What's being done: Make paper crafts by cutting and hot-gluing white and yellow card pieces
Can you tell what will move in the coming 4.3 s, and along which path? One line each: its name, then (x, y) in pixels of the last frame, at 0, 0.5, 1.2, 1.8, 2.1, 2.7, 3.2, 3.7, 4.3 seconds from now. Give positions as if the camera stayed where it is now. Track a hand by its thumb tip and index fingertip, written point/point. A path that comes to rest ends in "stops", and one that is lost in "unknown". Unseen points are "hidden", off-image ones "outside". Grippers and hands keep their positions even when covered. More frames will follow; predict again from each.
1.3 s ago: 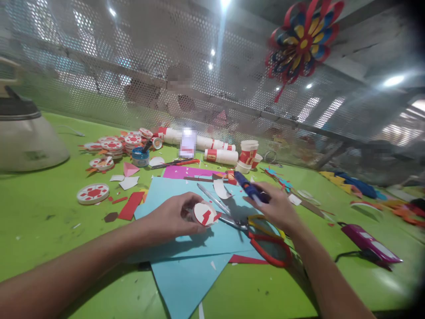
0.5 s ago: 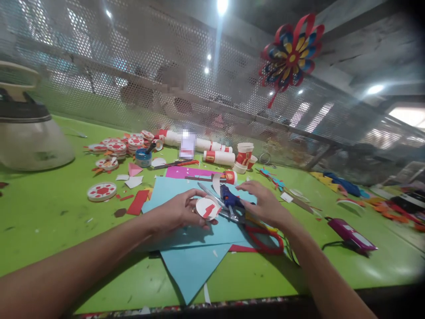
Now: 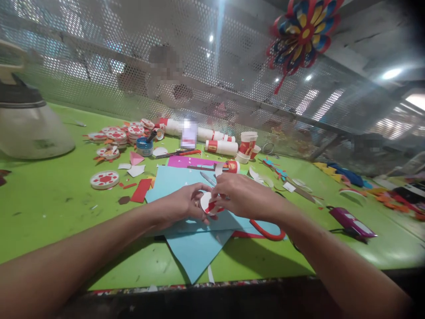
white round paper craft with red tabs: (208, 203) (204, 205) (199, 206) (202, 202) (203, 205) (203, 203) (208, 204) (211, 202) (209, 198)
left hand: (209, 221)/(217, 194) (204, 223)/(217, 210) (204, 226)/(213, 210) (205, 227)/(212, 210) (205, 226)/(213, 211) (205, 225)/(212, 210) (213, 226)/(218, 208) (218, 218)/(220, 199) (216, 215)/(218, 194)
right hand: (217, 203)/(214, 205) (211, 211)/(207, 212) (212, 211)/(207, 216) (212, 208)/(213, 211) (211, 212)/(216, 211) (214, 208)/(214, 212) (225, 187)/(225, 190) (231, 184)/(225, 186) (227, 188)/(219, 186)

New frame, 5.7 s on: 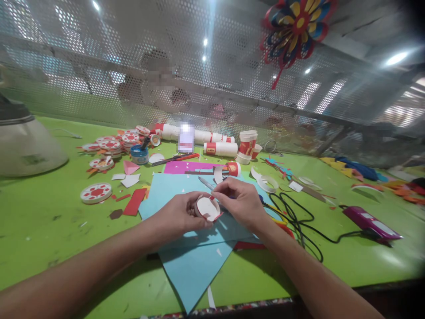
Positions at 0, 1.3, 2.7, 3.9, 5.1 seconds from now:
white round paper craft with red tabs: (208, 208) (207, 211) (208, 210) (207, 209) (206, 188)
left hand: (214, 226)/(215, 208) (214, 230)/(216, 211) (214, 228)/(216, 206) (212, 227)/(216, 207) (205, 198)/(211, 175)
right hand: (215, 194)/(214, 196) (215, 199)/(209, 189) (217, 199)/(219, 206) (216, 195)/(216, 200) (219, 199)/(212, 207)

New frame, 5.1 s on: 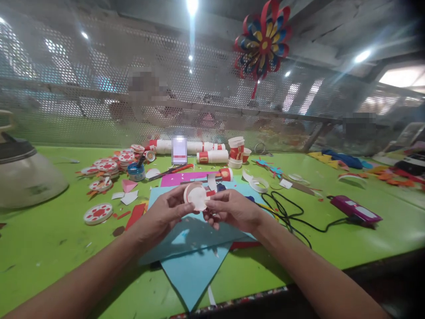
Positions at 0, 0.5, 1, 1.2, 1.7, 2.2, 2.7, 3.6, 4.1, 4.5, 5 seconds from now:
white round paper craft with red tabs: (197, 197) (196, 196) (192, 191) (192, 192) (192, 192) (189, 186) (189, 188) stops
blue hot glue gun: (223, 188) (223, 188) (221, 193) (229, 198) (231, 192) (239, 170) (218, 184) (213, 184) (213, 183) (214, 184) (223, 179)
left hand: (196, 205)/(201, 184) (193, 201)/(198, 187) (189, 190)/(198, 184) (188, 188)/(196, 186) (187, 189)/(195, 182) (184, 184)/(189, 180) (189, 188)/(192, 183) (190, 189)/(189, 184) stops
right hand: (208, 204)/(204, 212) (215, 215)/(213, 218) (226, 202)/(223, 206) (236, 190)/(233, 191) (244, 200)/(234, 193) (243, 184)/(236, 189) (231, 201)/(230, 207) (228, 202)/(231, 212) (228, 202)/(230, 211) (228, 202)/(231, 212) (230, 192)/(230, 193)

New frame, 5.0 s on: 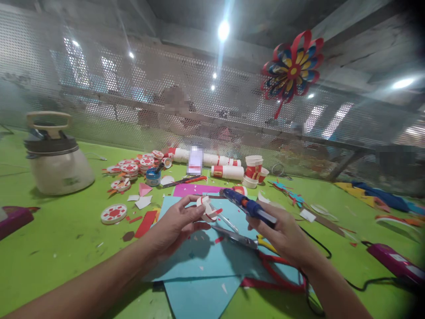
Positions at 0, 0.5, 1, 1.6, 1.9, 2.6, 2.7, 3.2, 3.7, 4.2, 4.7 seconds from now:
white round paper craft with red tabs: (205, 206) (200, 199) (198, 201) (200, 203) (200, 203) (203, 209) (205, 209) (218, 227) stops
blue hot glue gun: (247, 206) (242, 205) (233, 211) (237, 205) stops
small red paper strip: (218, 240) (218, 240) (218, 240) (218, 240) hidden hidden hidden (227, 215) (224, 215) stops
left hand: (206, 207)/(204, 201) (205, 204)/(200, 194) (204, 206)/(200, 196) (204, 207)/(202, 201) (203, 206)/(202, 199) (207, 211)/(203, 200) (210, 214)/(207, 202) (218, 230)/(222, 215) stops
right hand: (248, 217)/(247, 218) (248, 212)/(246, 204) (238, 216)/(237, 204) (218, 245)/(222, 248) (219, 240)/(221, 244) (228, 218)/(225, 216) (237, 207)/(234, 203) (232, 212)/(235, 215) (227, 210)/(229, 213) (227, 211)/(230, 216) (226, 211)/(228, 217)

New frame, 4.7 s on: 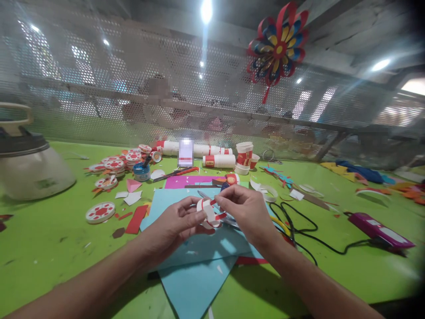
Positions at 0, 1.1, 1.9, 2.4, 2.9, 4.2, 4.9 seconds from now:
small red paper strip: (212, 202) (212, 202) (212, 202) (212, 202) (212, 203) (214, 211) (214, 208)
left hand: (208, 213)/(212, 204) (208, 213)/(212, 205) (208, 213)/(212, 206) (207, 212)/(214, 206) (205, 211)/(214, 206) (203, 208)/(214, 218) (197, 202)/(211, 207)
right hand: (215, 197)/(218, 202) (216, 196)/(217, 203) (215, 197)/(216, 203) (216, 197)/(216, 203) (216, 199)/(216, 198) (215, 213)/(219, 218) (222, 198)/(225, 197)

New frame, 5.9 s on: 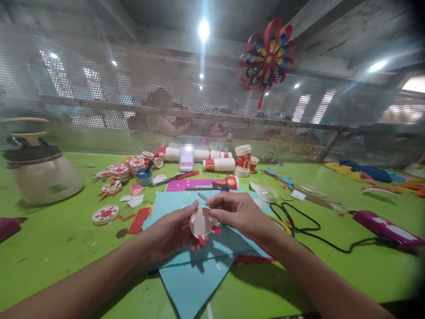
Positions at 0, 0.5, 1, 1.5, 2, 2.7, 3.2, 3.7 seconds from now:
white round paper craft with red tabs: (202, 222) (209, 213) (200, 227) (202, 230) (200, 230) (201, 232) (202, 229) (197, 228)
small red paper strip: (216, 230) (214, 200) (201, 210) hidden hidden (209, 216) (205, 242) (189, 240)
left hand: (200, 205)/(213, 224) (204, 205)/(211, 201) (206, 212)/(202, 215) (209, 216)/(206, 219) (208, 214)/(203, 206) (211, 217)/(206, 204) (205, 223)/(204, 216) (204, 215)/(202, 211)
right hand: (210, 214)/(206, 213) (216, 206)/(213, 210) (204, 216)/(203, 217) (205, 211)/(209, 219) (204, 212)/(205, 214) (212, 203)/(210, 200) (208, 215)/(203, 208) (201, 217)/(202, 214)

